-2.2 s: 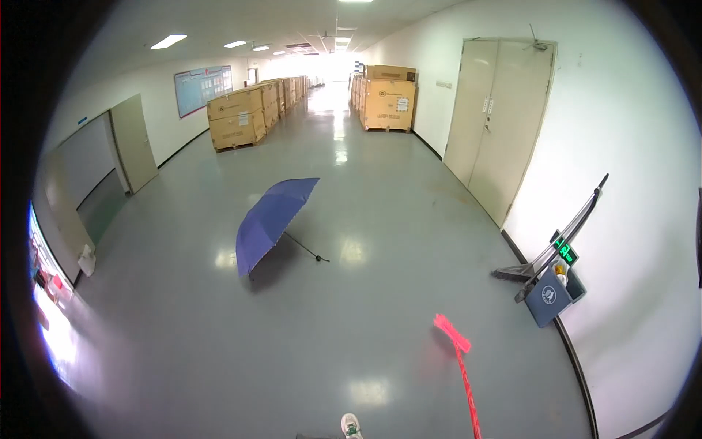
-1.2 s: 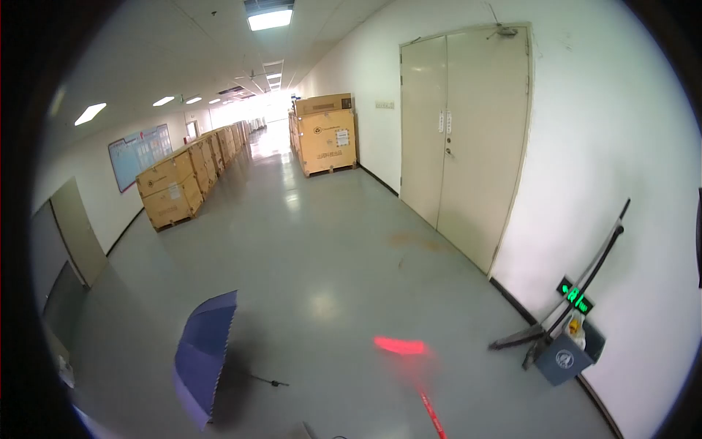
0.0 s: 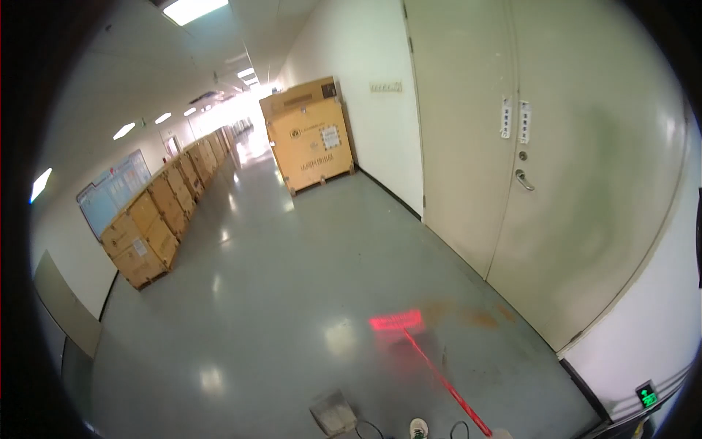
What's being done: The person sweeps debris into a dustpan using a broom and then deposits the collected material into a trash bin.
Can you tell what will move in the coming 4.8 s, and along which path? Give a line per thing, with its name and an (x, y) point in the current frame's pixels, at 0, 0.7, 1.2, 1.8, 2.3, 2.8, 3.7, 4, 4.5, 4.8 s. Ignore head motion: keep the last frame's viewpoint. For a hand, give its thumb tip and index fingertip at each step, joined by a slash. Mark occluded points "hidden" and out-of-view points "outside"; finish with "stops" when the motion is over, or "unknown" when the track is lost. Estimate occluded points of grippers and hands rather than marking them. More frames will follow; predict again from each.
red broom: (433, 369) (382, 257) (384, 212) (387, 184) (389, 193) (383, 204) (366, 211) (353, 203) (349, 203) (338, 191)
gray long-handled dustpan: (333, 415) (307, 331) (321, 252) (337, 212) (348, 193) (360, 193) stops
left hand: outside (288, 337)/(291, 340) (299, 268)/(300, 269) (314, 217)/(313, 217) (328, 200)/(328, 200) (333, 195)/(332, 194) (341, 190)/(339, 190) (347, 190)/(346, 191) (353, 196)/(353, 199) (353, 193)/(353, 196)
right hand: (487, 438)/outside (417, 298)/(424, 302) (409, 233)/(414, 238) (397, 194)/(401, 199) (388, 193)/(387, 198) (374, 210)/(374, 218) (326, 213)/(322, 219) (311, 200)/(308, 202) (311, 199)/(306, 203) (300, 184)/(297, 185)

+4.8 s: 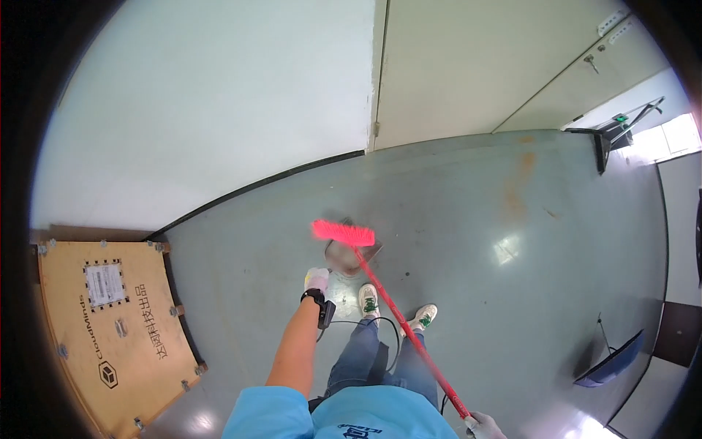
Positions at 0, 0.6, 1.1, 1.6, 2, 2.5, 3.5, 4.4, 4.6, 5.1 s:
red broom: (401, 320) (407, 290) (425, 313) (402, 326) (398, 260) (376, 298) (344, 236) (209, 252) (257, 214) (190, 224)
gray long-handled dustpan: (349, 255) (342, 260) (354, 257) (349, 266) (337, 259) (318, 267) (285, 269) (235, 338) (231, 334) (225, 310)
left hand: (328, 273)/(330, 274) (320, 289)/(319, 290) (318, 292)/(319, 292) (320, 287)/(320, 288) (306, 297)/(307, 300) (310, 285)/(309, 290) (291, 310)/(295, 315) (260, 364)/(264, 364) (259, 362)/(260, 362) (252, 355)/(254, 358)
right hand: (469, 418)/(466, 423) (450, 371)/(453, 374) (470, 414)/(466, 417) (460, 417)/(454, 419) (458, 347)/(459, 351) (460, 369)/(461, 372) (486, 289)/(485, 279) (249, 215)/(252, 210) (323, 160)/(323, 156) (228, 183)/(227, 178)

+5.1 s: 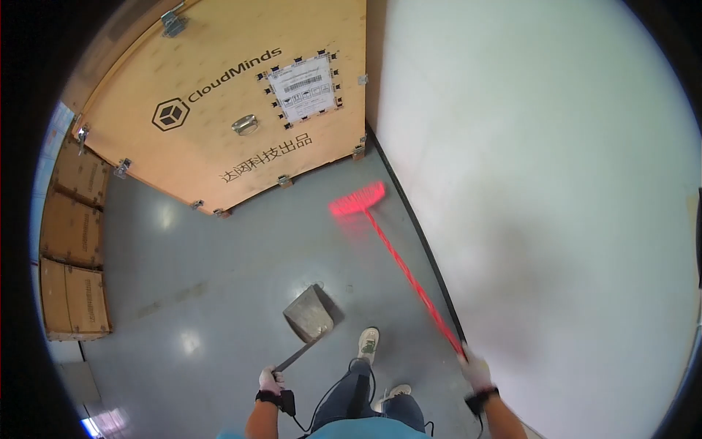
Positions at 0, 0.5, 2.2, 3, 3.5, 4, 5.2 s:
red broom: (407, 273) (416, 284) (421, 398) outside outside outside outside
gray long-handled dustpan: (308, 315) (305, 319) hidden (321, 360) (337, 381) (338, 395) (385, 404)
left hand: (273, 366)/(272, 371) (277, 375)/(277, 380) (269, 372)/(264, 369) (275, 352)/(270, 355) (274, 373)/(270, 374) (278, 384)/(273, 387) (363, 382)/(363, 381)
right hand: (462, 359)/(466, 346) (449, 357)/(453, 350) outside outside outside outside outside

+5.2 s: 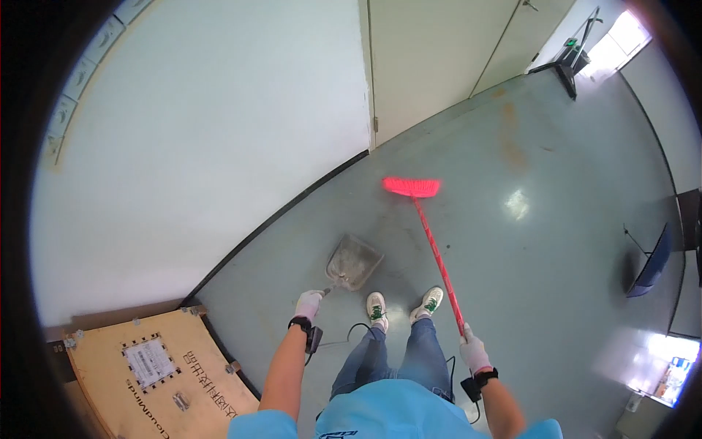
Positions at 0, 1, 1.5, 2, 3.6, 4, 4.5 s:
red broom: (438, 258) (404, 276) (387, 312) (380, 325) (396, 303) (366, 393) (372, 374)
gray long-handled dustpan: (353, 263) (342, 267) (338, 277) (326, 290) (321, 324) (328, 331) (331, 332)
left hand: (320, 295)/(324, 294) (319, 301)/(323, 297) (313, 313)/(316, 308) (309, 323)/(309, 325) (295, 362)/(297, 363) (296, 356)/(297, 358) (294, 356)/(294, 357)
right hand: (463, 338)/(468, 324) (449, 363)/(455, 344) (476, 402)/(475, 381) (460, 393)/(456, 375) (444, 380)/(448, 361) outside outside

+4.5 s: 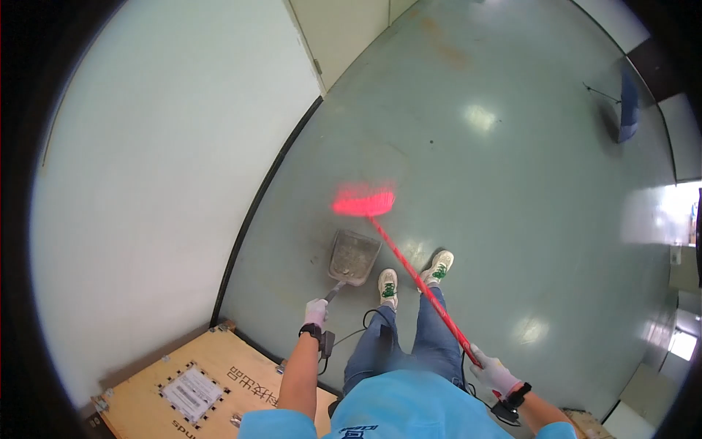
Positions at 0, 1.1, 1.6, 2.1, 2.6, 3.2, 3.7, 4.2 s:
red broom: (414, 274) (526, 257) (545, 184) (528, 267) (607, 292) (620, 336) (614, 357) (624, 335)
gray long-handled dustpan: (353, 258) (427, 184) (448, 189) (461, 193) (506, 207) (576, 162) (605, 175) (622, 184)
left hand: (325, 302)/(326, 304) (371, 216)/(367, 223) (402, 207)/(400, 212) (416, 212)/(414, 215) (450, 230)/(442, 233) (543, 135)/(542, 139) (562, 137)/(558, 134) (621, 160)/(620, 159)
right hand: (475, 367)/(474, 347) (501, 364)/(512, 349) (554, 280)/(557, 261) (574, 404)/(570, 381) (581, 420)/(580, 398) (582, 386)/(576, 385) (598, 349)/(591, 352) (625, 301)/(620, 296)

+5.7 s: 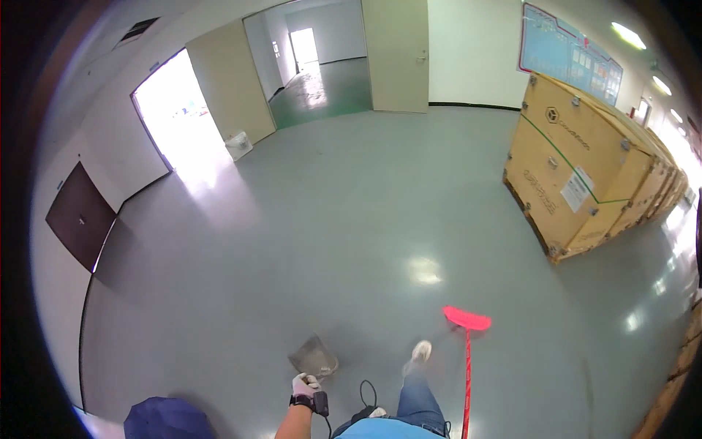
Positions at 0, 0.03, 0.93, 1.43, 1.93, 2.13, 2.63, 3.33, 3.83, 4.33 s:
red broom: (468, 373) (468, 366) (472, 214) (469, 178) (468, 142) (471, 136) (476, 118) (473, 104) (476, 92) (476, 93)
gray long-handled dustpan: (314, 359) (315, 351) (361, 228) (389, 158) (404, 133) (414, 127) (430, 107) (428, 102) (431, 109) (449, 58)
left hand: (303, 376)/(302, 380) (306, 369)/(305, 373) (345, 233)/(344, 234) (372, 169)/(372, 169) (386, 139)/(386, 139) (403, 129)/(404, 129) (420, 110)/(420, 110) (422, 101)/(424, 101) (422, 105)/(422, 107) (432, 44)/(425, 39)
right hand: (473, 420)/(468, 431) (473, 414)/(469, 425) (478, 251)/(476, 259) (475, 200)/(475, 211) (476, 157)/(477, 162) (480, 150)/(480, 153) (485, 126)/(486, 128) (492, 104)/(495, 106) (497, 83)/(500, 85) (500, 87)/(500, 87)

